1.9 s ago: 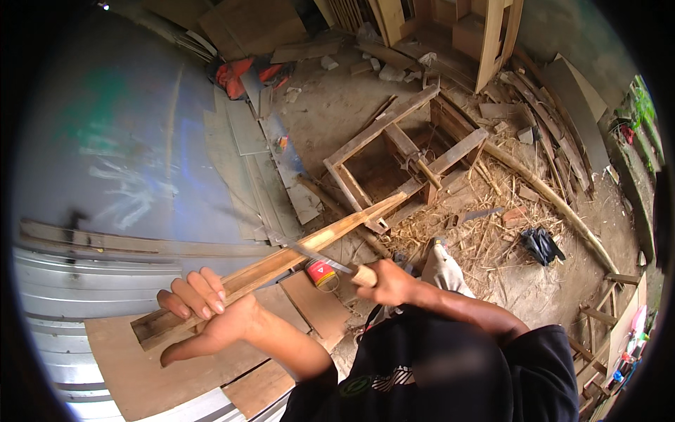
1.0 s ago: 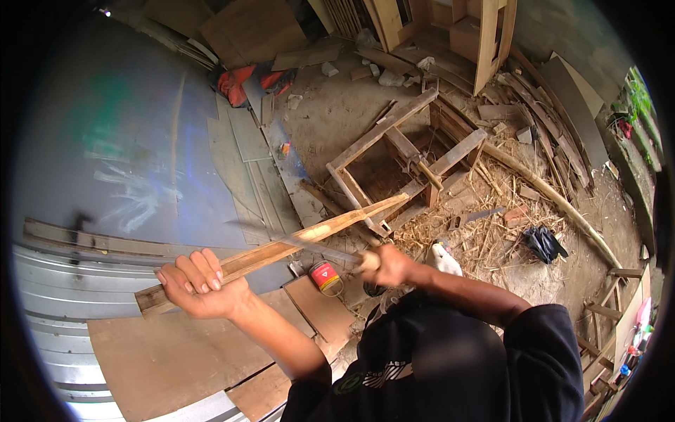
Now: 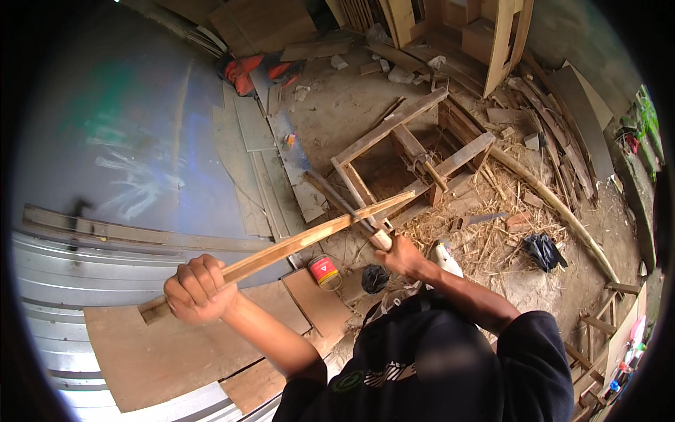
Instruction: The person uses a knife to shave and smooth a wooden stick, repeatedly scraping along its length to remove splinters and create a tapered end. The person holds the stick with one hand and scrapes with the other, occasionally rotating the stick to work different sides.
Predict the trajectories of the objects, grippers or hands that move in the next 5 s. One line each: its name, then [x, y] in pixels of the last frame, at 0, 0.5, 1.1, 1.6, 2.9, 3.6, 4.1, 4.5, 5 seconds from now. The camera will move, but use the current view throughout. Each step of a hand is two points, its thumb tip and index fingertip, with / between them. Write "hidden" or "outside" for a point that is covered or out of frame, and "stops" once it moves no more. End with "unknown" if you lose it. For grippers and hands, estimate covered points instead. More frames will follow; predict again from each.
long wooden stick: [287, 248] [282, 249] [287, 255] [283, 248] [298, 283] [294, 246] [297, 256] [336, 259] [276, 264]
long knife with wooden handle: [359, 219] [342, 234] [397, 217] [320, 249] [383, 255] [391, 240] [359, 254] [381, 268] [382, 242]
left hand: [166, 296]/[190, 302] [172, 293]/[195, 300] [176, 307]/[196, 309] [155, 302]/[189, 272] [189, 364]/[232, 340] [164, 314]/[205, 295] [167, 333]/[208, 310] [296, 253]/[322, 244] [125, 349]/[154, 315]
right hand: [379, 255]/[386, 252] [371, 269]/[373, 263] [400, 252]/[406, 247] [368, 281]/[367, 261] [405, 281]/[408, 274] [412, 265]/[417, 262] [413, 281]/[413, 273] [416, 286]/[420, 279] [419, 276]/[430, 272]

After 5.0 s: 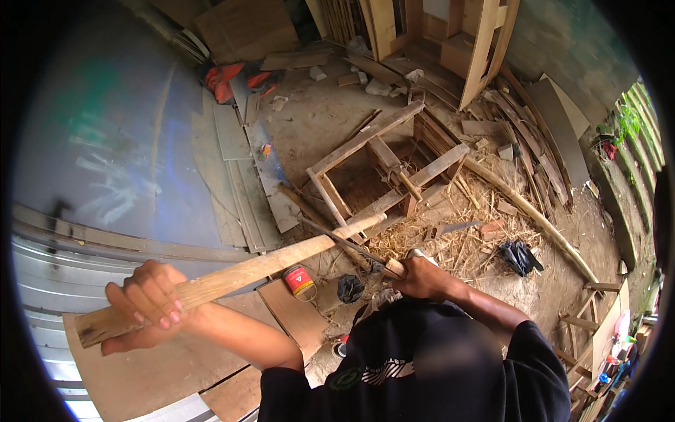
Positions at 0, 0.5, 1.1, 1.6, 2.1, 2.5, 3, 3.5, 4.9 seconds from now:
long wooden stick: [258, 268] [261, 264] [263, 268] [265, 265] [266, 264] [258, 266] [261, 271] [265, 268] [274, 279]
long knife with wooden handle: [359, 249] [311, 259] [373, 240] [371, 278] [385, 264] [380, 243] [364, 276] [353, 252] [323, 276]
left hand: [108, 355]/[138, 318] [146, 339]/[181, 299] [148, 350]/[181, 312] [142, 341]/[174, 306] [145, 340]/[173, 307] [143, 339]/[171, 306] [149, 351]/[177, 315] [146, 346]/[172, 314] [164, 365]/[192, 331]
right hand: [396, 282]/[407, 277] [372, 291]/[371, 277] [389, 278]/[396, 274] [391, 297]/[384, 286] [393, 280]/[398, 278] [395, 287]/[398, 278] [381, 287]/[374, 279] [370, 284]/[376, 280] [359, 293]/[354, 281]

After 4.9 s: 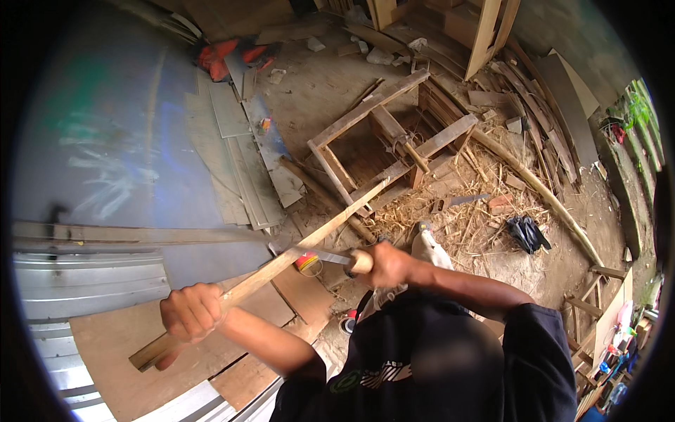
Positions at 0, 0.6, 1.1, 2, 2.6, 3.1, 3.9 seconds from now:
long wooden stick: [272, 269] [258, 249] [277, 203] [286, 176] [291, 173] [272, 165] [263, 159]
long knife with wooden handle: [327, 256] [404, 203] [397, 212] [399, 212] [399, 206] [397, 197] [432, 135]
left hand: [164, 370]/[189, 332] [155, 326]/[186, 291] [185, 252]/[222, 220] [155, 187]/[205, 171] [158, 175]/[199, 165] [228, 163]/[250, 157] [270, 178]/[310, 171]
right hand: [365, 274]/[359, 261] [415, 235]/[420, 225] [399, 221]/[408, 222] [408, 217]/[414, 220] [412, 220]/[416, 215] [412, 208]/[419, 213] [441, 171]/[443, 182]

